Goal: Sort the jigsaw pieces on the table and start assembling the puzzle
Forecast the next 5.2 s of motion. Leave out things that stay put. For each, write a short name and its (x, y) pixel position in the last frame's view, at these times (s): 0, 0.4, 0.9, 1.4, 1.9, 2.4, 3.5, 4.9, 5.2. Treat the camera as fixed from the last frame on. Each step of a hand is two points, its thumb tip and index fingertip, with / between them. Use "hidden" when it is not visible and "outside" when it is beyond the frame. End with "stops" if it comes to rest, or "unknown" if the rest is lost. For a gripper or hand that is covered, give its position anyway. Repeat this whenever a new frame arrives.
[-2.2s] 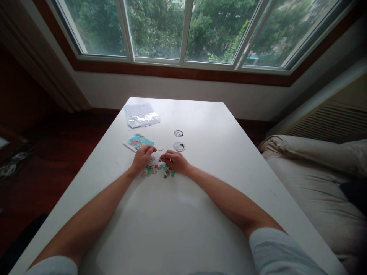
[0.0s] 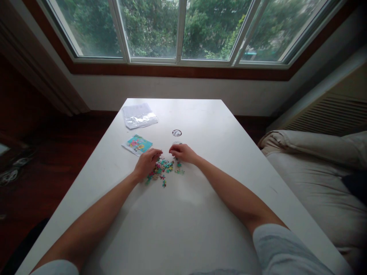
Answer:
pile of small colorful jigsaw pieces: (163, 169) (158, 171) (159, 171) (160, 170) (162, 166) (168, 163) (163, 161) (167, 153) (169, 153)
left hand: (159, 155)/(163, 154) (154, 156)/(162, 153) (157, 167)/(159, 167) (154, 189)/(160, 168) (169, 180)/(165, 156) (181, 171)/(179, 154) (169, 173)/(165, 154) (175, 159)/(171, 147) (172, 155)/(170, 146)
right hand: (171, 152)/(170, 153) (168, 172)/(165, 161) (168, 158)/(166, 159) (173, 174)/(171, 166) (176, 145)/(175, 146) (178, 146)/(176, 145) (177, 148)/(175, 147) (184, 138)/(180, 141) (179, 142)/(176, 144)

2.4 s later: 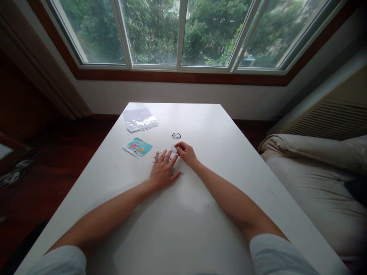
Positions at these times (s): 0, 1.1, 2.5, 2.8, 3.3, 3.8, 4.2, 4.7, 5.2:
pile of small colorful jigsaw pieces: (167, 165) (162, 164) (166, 156) (167, 155) (163, 156) stops
left hand: (179, 173)/(178, 156) (168, 175)/(164, 156) (174, 161)/(171, 150) (172, 158)/(169, 149) (160, 150)/(163, 149) (156, 148)/(158, 144) (159, 150)/(158, 146) (170, 163)/(166, 149) (170, 155)/(169, 150)
right hand: (177, 149)/(175, 148) (176, 150)/(174, 150) (183, 141)/(179, 144) (178, 145)/(175, 146) (173, 141)/(167, 141) (168, 137)/(163, 136) (172, 136)/(166, 136) (193, 149)/(185, 152) (192, 151)/(184, 154)

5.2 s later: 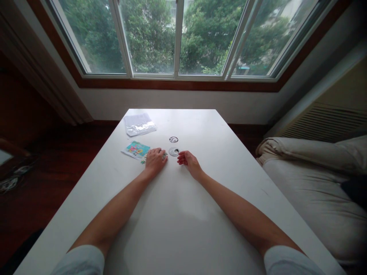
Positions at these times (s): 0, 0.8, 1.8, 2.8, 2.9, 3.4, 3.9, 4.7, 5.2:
pile of small colorful jigsaw pieces: (157, 157) (149, 158) stops
left hand: (166, 157)/(166, 153) (172, 166)/(174, 160) (174, 177)/(176, 163) (173, 174)/(173, 160) (173, 174)/(173, 160) (173, 175)/(174, 161) (173, 177)/(175, 162) unknown
right hand: (186, 152)/(180, 155) (181, 163)/(180, 165) (178, 173)/(177, 162) stops

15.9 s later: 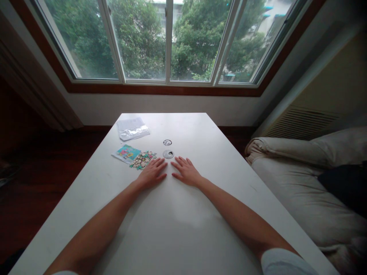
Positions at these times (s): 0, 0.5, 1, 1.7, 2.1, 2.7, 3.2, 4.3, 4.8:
pile of small colorful jigsaw pieces: (143, 160) (143, 160) (147, 157) (154, 160) (157, 161) (148, 166) (147, 166) (159, 164) hidden
turquoise puzzle picture card: (126, 154) (126, 154) (126, 154) (126, 154) (126, 154) (124, 149) (118, 151) (118, 156) (118, 156)
left hand: (166, 175)/(168, 164) (166, 174)/(168, 165) (150, 159)/(146, 152) (161, 168)/(159, 158) (158, 161)/(157, 154) (136, 151)/(138, 148) (137, 152)/(140, 150) (164, 169)/(166, 157) (178, 177)/(179, 164)
right hand: (173, 175)/(172, 163) (173, 175)/(172, 163) (177, 167)/(175, 169) (176, 168)/(175, 169) (167, 173)/(164, 165) (148, 162)/(146, 152) (146, 168)/(140, 160) (172, 171)/(169, 166) (183, 160)/(180, 160)

